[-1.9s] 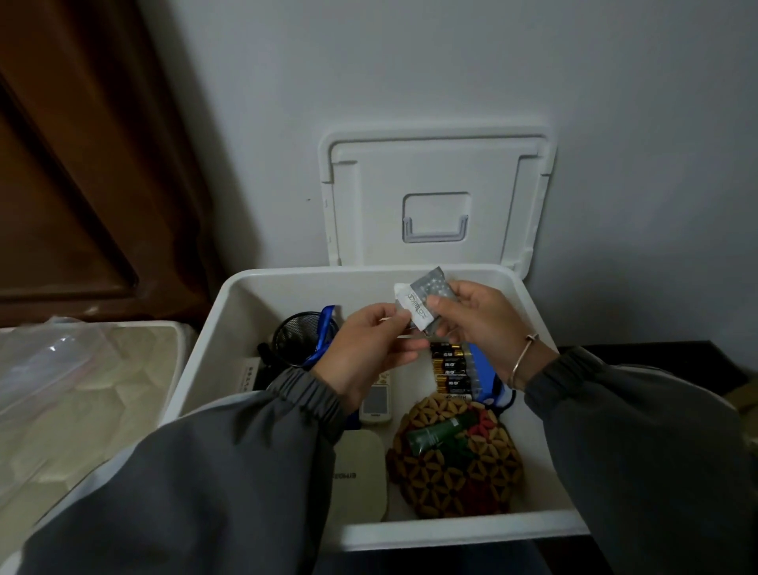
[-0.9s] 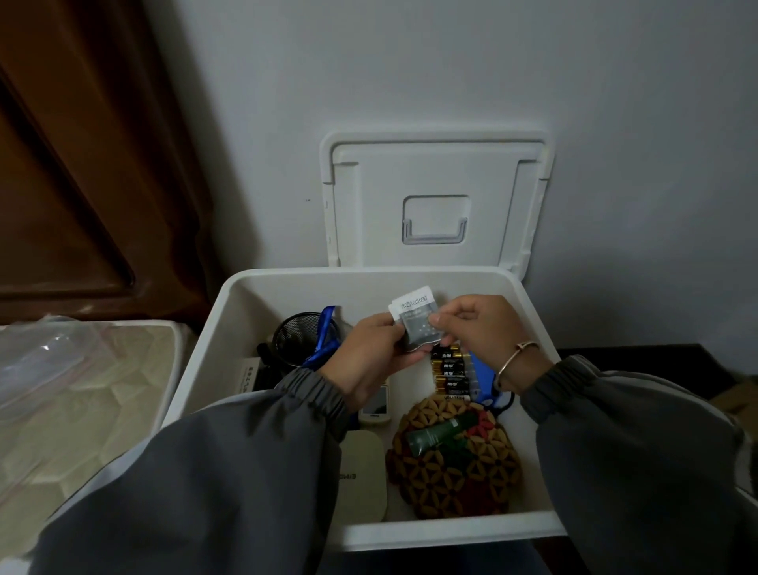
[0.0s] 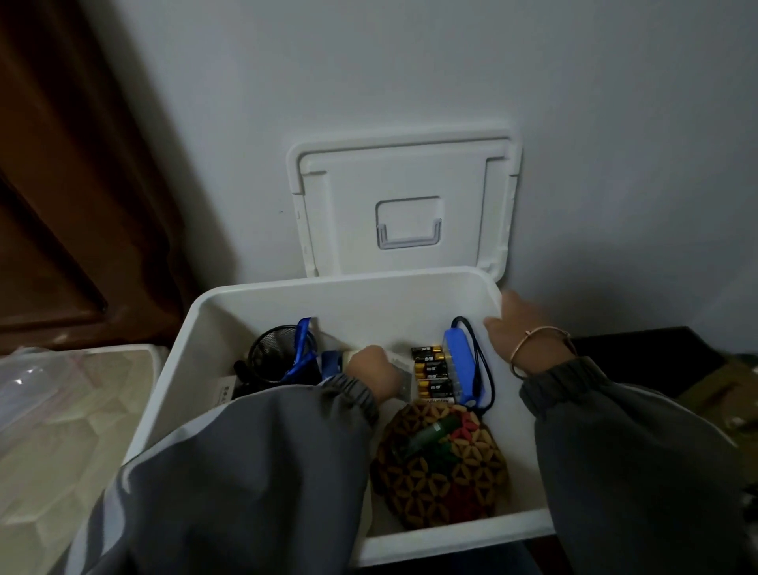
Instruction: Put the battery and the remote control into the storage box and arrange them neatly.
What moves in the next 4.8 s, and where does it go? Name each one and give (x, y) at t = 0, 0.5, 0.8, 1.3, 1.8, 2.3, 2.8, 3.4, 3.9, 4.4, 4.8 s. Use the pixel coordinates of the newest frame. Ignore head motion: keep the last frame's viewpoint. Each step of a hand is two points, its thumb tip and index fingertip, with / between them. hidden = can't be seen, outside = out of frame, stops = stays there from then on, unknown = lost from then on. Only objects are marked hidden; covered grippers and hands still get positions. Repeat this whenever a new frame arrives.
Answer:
small green tube: (431, 434) (431, 434) (431, 434) (431, 434) (432, 433) (408, 397) (387, 426) (389, 377) (391, 391) (399, 373) (408, 367)
left hand: (391, 373)/(383, 376) (399, 371)/(400, 348) (398, 381)/(400, 365) (389, 381)/(401, 366) (433, 450)/(426, 426) (398, 412)/(397, 400) (380, 419)/(371, 423) (376, 364)/(374, 367) (369, 385)/(359, 393) (388, 348)/(384, 353) (395, 340)/(397, 342)

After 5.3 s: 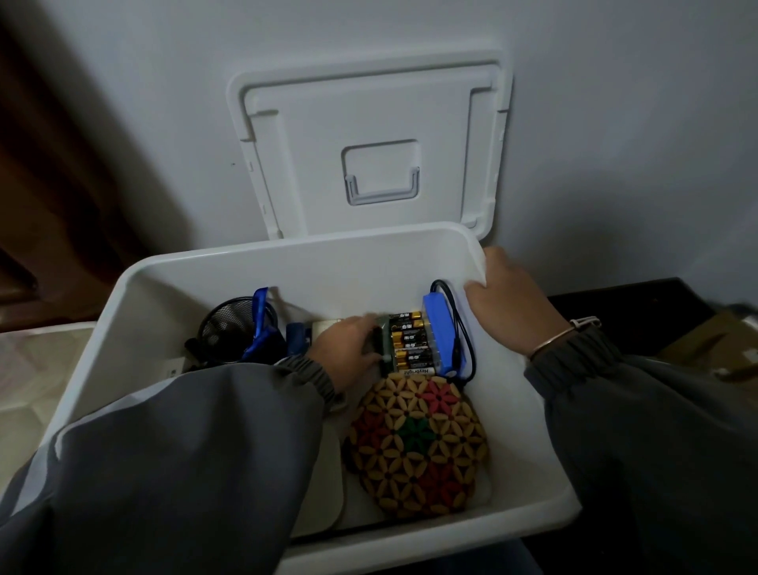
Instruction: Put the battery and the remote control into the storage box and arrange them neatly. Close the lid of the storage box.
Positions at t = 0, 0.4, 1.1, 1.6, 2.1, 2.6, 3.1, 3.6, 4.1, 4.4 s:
small green tube: (385, 344) (381, 326) stops
white plastic storage box: (316, 394) (316, 394) (320, 389) (347, 362) (360, 351) (356, 330) (351, 324) (351, 358) stops
left hand: (378, 351)/(382, 320) (360, 348)/(367, 345) (370, 321)/(379, 303) (123, 398)/(103, 368) (97, 391)/(111, 367) (120, 343)/(132, 336) (123, 328)/(135, 330) (191, 217)/(173, 204) (267, 189)/(277, 192) (265, 180)/(267, 178)
right hand: (471, 276)/(473, 265) (471, 277)/(472, 263) (471, 276)/(472, 263) (472, 280)/(479, 264) (473, 322)/(476, 256) (479, 285)/(478, 220) (473, 273)/(479, 217) (490, 190)/(509, 165) (474, 173)/(492, 160) (478, 175)/(490, 157)

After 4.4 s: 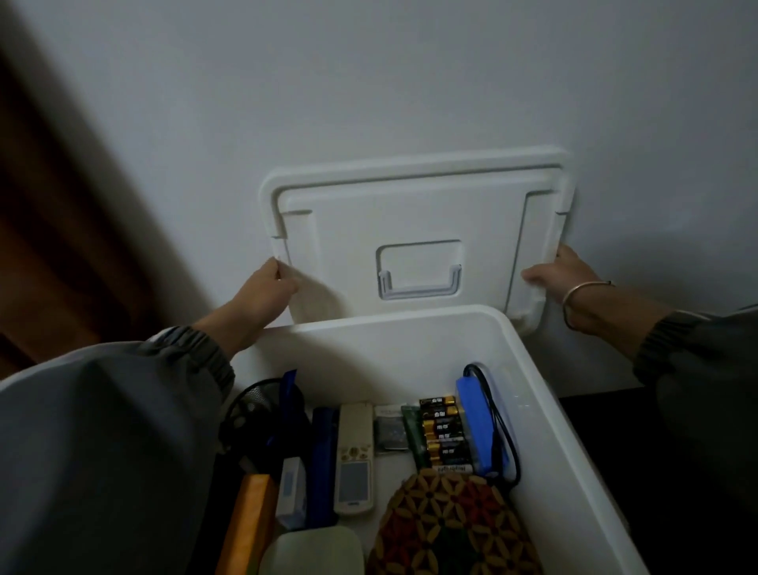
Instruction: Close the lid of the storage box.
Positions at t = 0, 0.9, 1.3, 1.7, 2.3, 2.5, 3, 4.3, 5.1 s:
white box lid with handle: (418, 261) (240, 254) (317, 467) (322, 480) (333, 452) (338, 440) (337, 440) (335, 446) (344, 389)
left hand: (294, 285)/(297, 282) outside (11, 510)/(46, 520) (67, 525)/(51, 562) (99, 493)/(119, 470) (112, 474)/(108, 489) (103, 467)/(92, 492) (119, 474)/(107, 496) (132, 415)/(137, 442)
right hand: (521, 275)/(533, 254) outside/(749, 144) (615, 502)/(585, 465) (564, 483)/(555, 484) (562, 442)/(556, 399) (528, 430)/(553, 433) (525, 419)/(582, 423) (560, 424)/(548, 405) (519, 347)/(519, 309)

